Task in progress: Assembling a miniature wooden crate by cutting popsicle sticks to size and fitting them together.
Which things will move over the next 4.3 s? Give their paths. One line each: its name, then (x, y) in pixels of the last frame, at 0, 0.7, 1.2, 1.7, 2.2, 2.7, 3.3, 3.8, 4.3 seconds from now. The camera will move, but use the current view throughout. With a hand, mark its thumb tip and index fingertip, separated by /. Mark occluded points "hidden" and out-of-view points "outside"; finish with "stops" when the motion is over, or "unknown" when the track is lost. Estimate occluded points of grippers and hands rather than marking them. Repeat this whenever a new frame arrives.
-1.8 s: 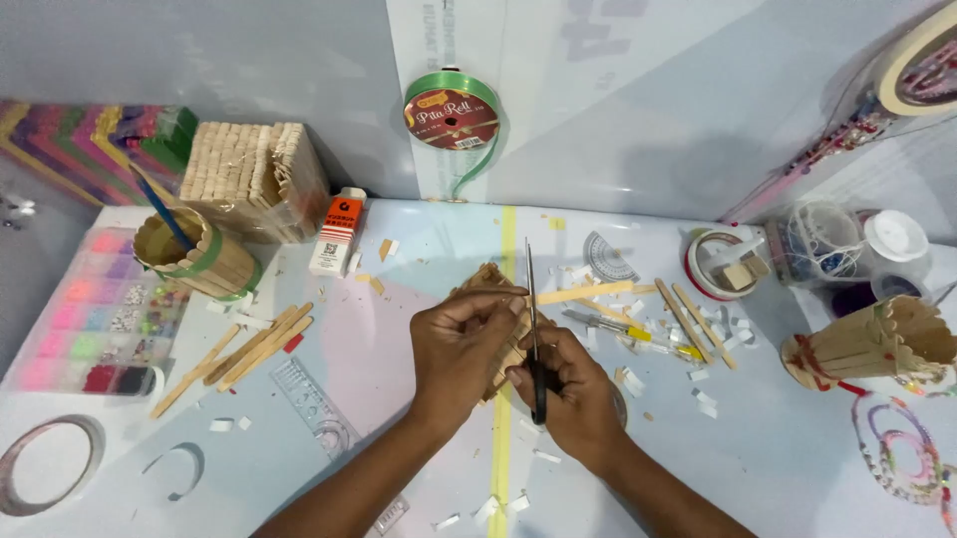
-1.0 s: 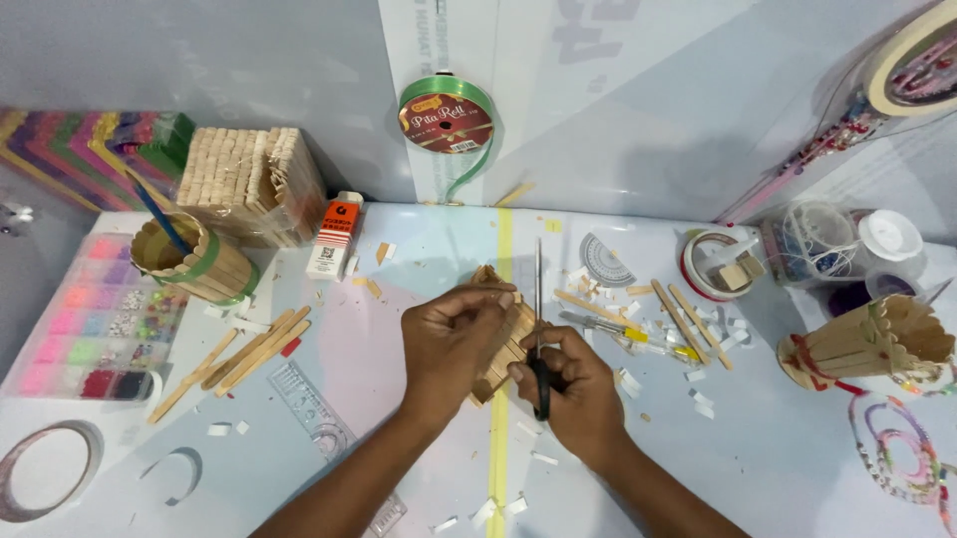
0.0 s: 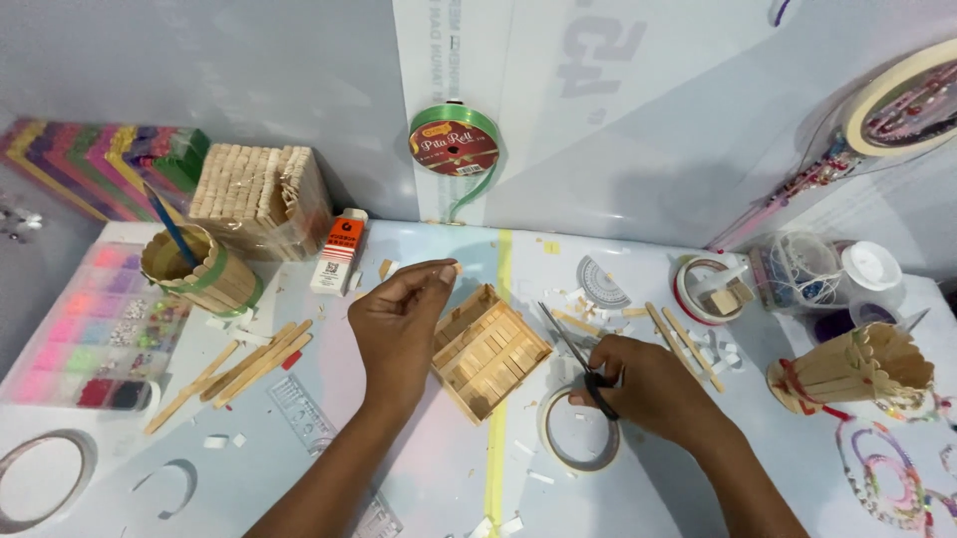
black-handled scissors: (580, 362) (577, 354) (610, 284) (625, 221) (592, 217) (593, 235) (564, 306) (528, 260) (528, 260)
small popsicle stick piece: (456, 267) (462, 267) (440, 246) (436, 239) (432, 247) (445, 247) (466, 265) (483, 284) (491, 287)
left hand: (449, 274)/(454, 267) (454, 274)/(456, 266) (432, 253)/(438, 253) (428, 245)/(434, 248) (425, 251)/(431, 252) (437, 253)/(444, 253) (460, 271)/(465, 269) (478, 294)/(484, 289) (483, 295)/(486, 279)
right hand: (572, 401)/(600, 383) (574, 400)/(595, 379) (617, 323)/(611, 286) (634, 245)/(632, 251) (586, 239)/(591, 242) (592, 267)/(600, 263) (590, 337)/(583, 318) (493, 290)/(481, 280) (505, 296)/(498, 297)

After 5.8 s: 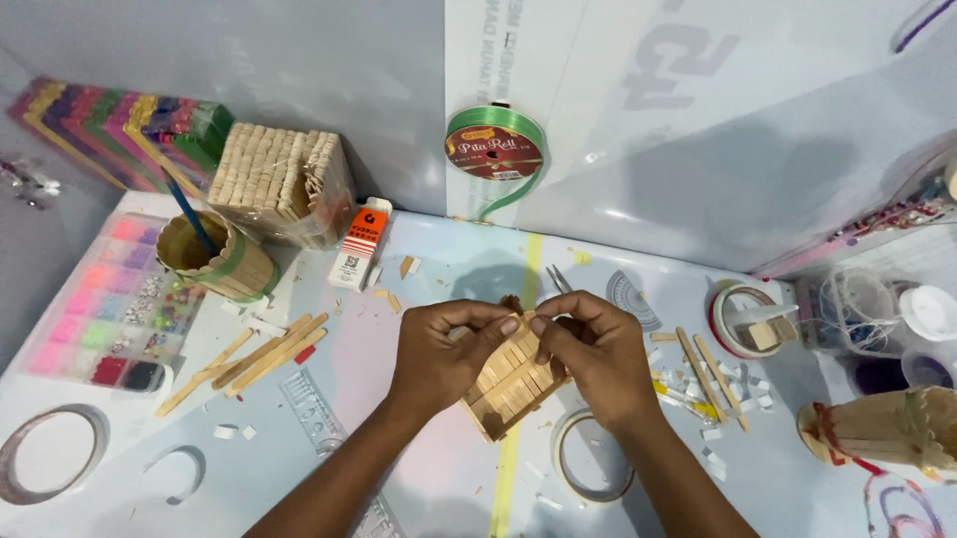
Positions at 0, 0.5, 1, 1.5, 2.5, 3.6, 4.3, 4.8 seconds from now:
small popsicle stick piece: (526, 318) (524, 318) (524, 317) (524, 319) (464, 312) stops
left hand: (514, 323)/(517, 314) (519, 324)/(520, 315) (518, 325)/(521, 315) (512, 321)/(518, 311) (458, 303)/(465, 304) stops
right hand: (540, 331)/(536, 323) (534, 333)/(532, 319) (532, 336)/(530, 317) (533, 338)/(532, 319) (498, 331)/(493, 314) (482, 328)/(488, 321) stops

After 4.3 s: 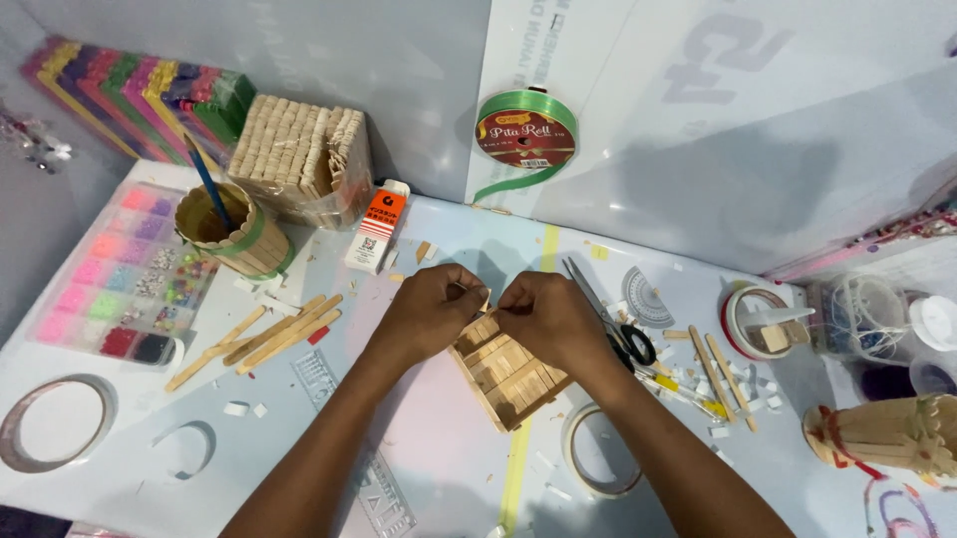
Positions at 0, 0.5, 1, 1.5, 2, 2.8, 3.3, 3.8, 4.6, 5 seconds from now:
miniature wooden crate: (508, 365) (508, 365) (508, 365) (508, 365) (508, 365) (518, 359) (530, 339) (536, 326) stops
left hand: (479, 291)/(484, 293) (480, 293)/(485, 295) (478, 294)/(486, 297) (479, 294)/(486, 296) (481, 294)/(486, 297) (464, 282)/(471, 278) (497, 280)/(488, 259) (538, 321)/(515, 258) (540, 319)/(521, 266) (543, 325)/(528, 277)
right hand: (495, 319)/(504, 315) (491, 318)/(504, 313) (502, 312)/(508, 310) (498, 318)/(506, 316) (497, 322)/(504, 321) (538, 295)/(541, 284) (563, 277)/(556, 269) (586, 273)/(587, 265) (552, 298)/(551, 302) (554, 299)/(560, 305)

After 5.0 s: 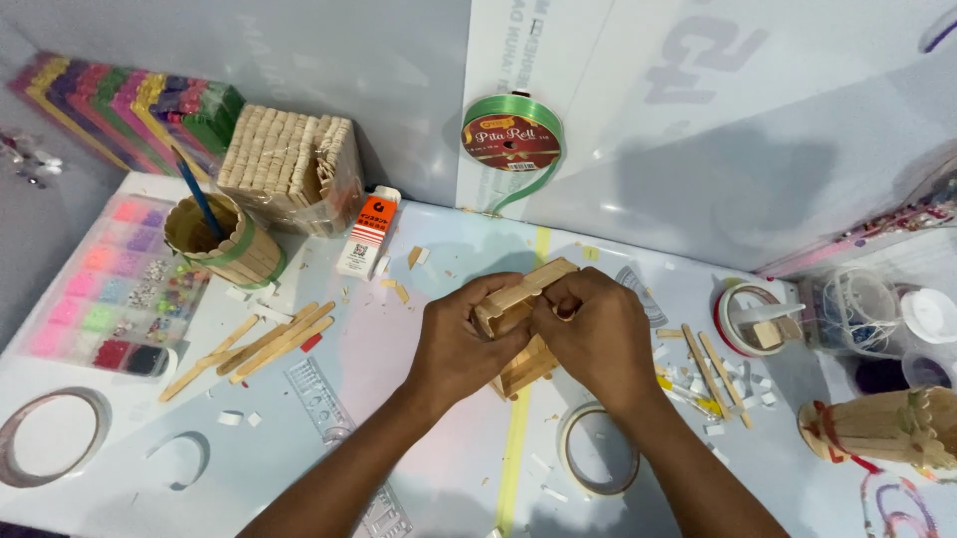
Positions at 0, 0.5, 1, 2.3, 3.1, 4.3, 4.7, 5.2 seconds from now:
miniature wooden crate: (525, 327) (525, 331) (531, 338) (535, 337) (539, 355) (524, 348) (529, 347) (532, 342)
left hand: (534, 327)/(518, 279) (536, 328)/(521, 283) (529, 328)/(519, 283) (533, 331)/(524, 280) (529, 344)/(533, 289) stops
right hand: (545, 300)/(551, 307) (538, 296)/(547, 302) (542, 296)/(542, 298) (542, 300)/(541, 304) (555, 329)/(543, 291) (549, 334)/(539, 279) (550, 327)/(541, 295) (553, 326)/(557, 296)

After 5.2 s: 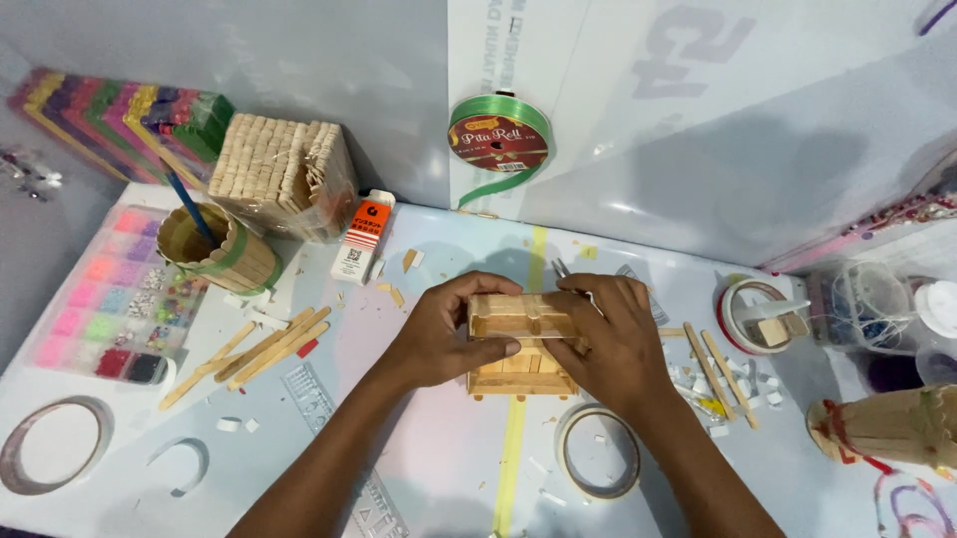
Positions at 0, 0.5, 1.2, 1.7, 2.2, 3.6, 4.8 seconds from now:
miniature wooden crate: (523, 345) (523, 345) (518, 354) (515, 359) (515, 362) (513, 367) (529, 336)
left hand: (515, 351)/(515, 294) (514, 352)/(515, 296) (512, 346)/(515, 280) (513, 343)/(515, 278) (516, 345)/(515, 296) (515, 316)/(514, 287) (520, 340)/(517, 278)
right hand: (546, 329)/(548, 299) (545, 330)/(548, 301) (538, 333)/(535, 299) (536, 336)/(533, 300) (534, 334)/(534, 304) (530, 343)/(530, 310) (546, 345)/(544, 305)

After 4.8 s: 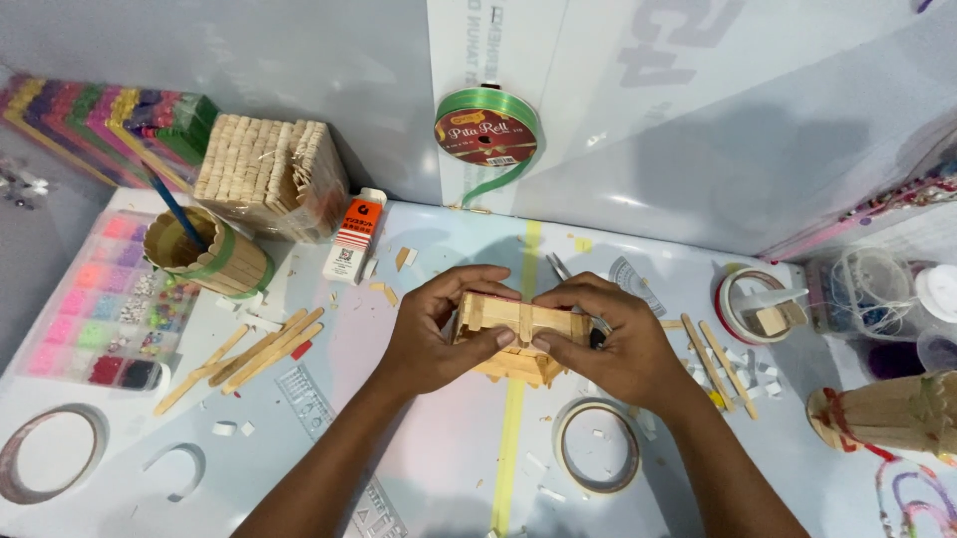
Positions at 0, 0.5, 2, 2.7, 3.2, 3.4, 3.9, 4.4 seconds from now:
miniature wooden crate: (520, 333) (508, 350) (520, 324) (519, 323) (519, 333) (520, 337) (479, 317) (397, 251)
left hand: (510, 337)/(507, 274) (502, 321)/(491, 261) (514, 348)/(500, 255) (509, 343)/(498, 254) (515, 352)/(504, 263) (516, 356)/(507, 265) (448, 270)/(433, 231) (316, 215)/(307, 189)
right hand: (538, 341)/(535, 301) (533, 333)/(533, 291) (546, 345)/(542, 303) (549, 340)/(543, 296) (569, 324)/(559, 312) (572, 318)/(562, 322) (613, 298)/(599, 281) (478, 324)/(463, 311)

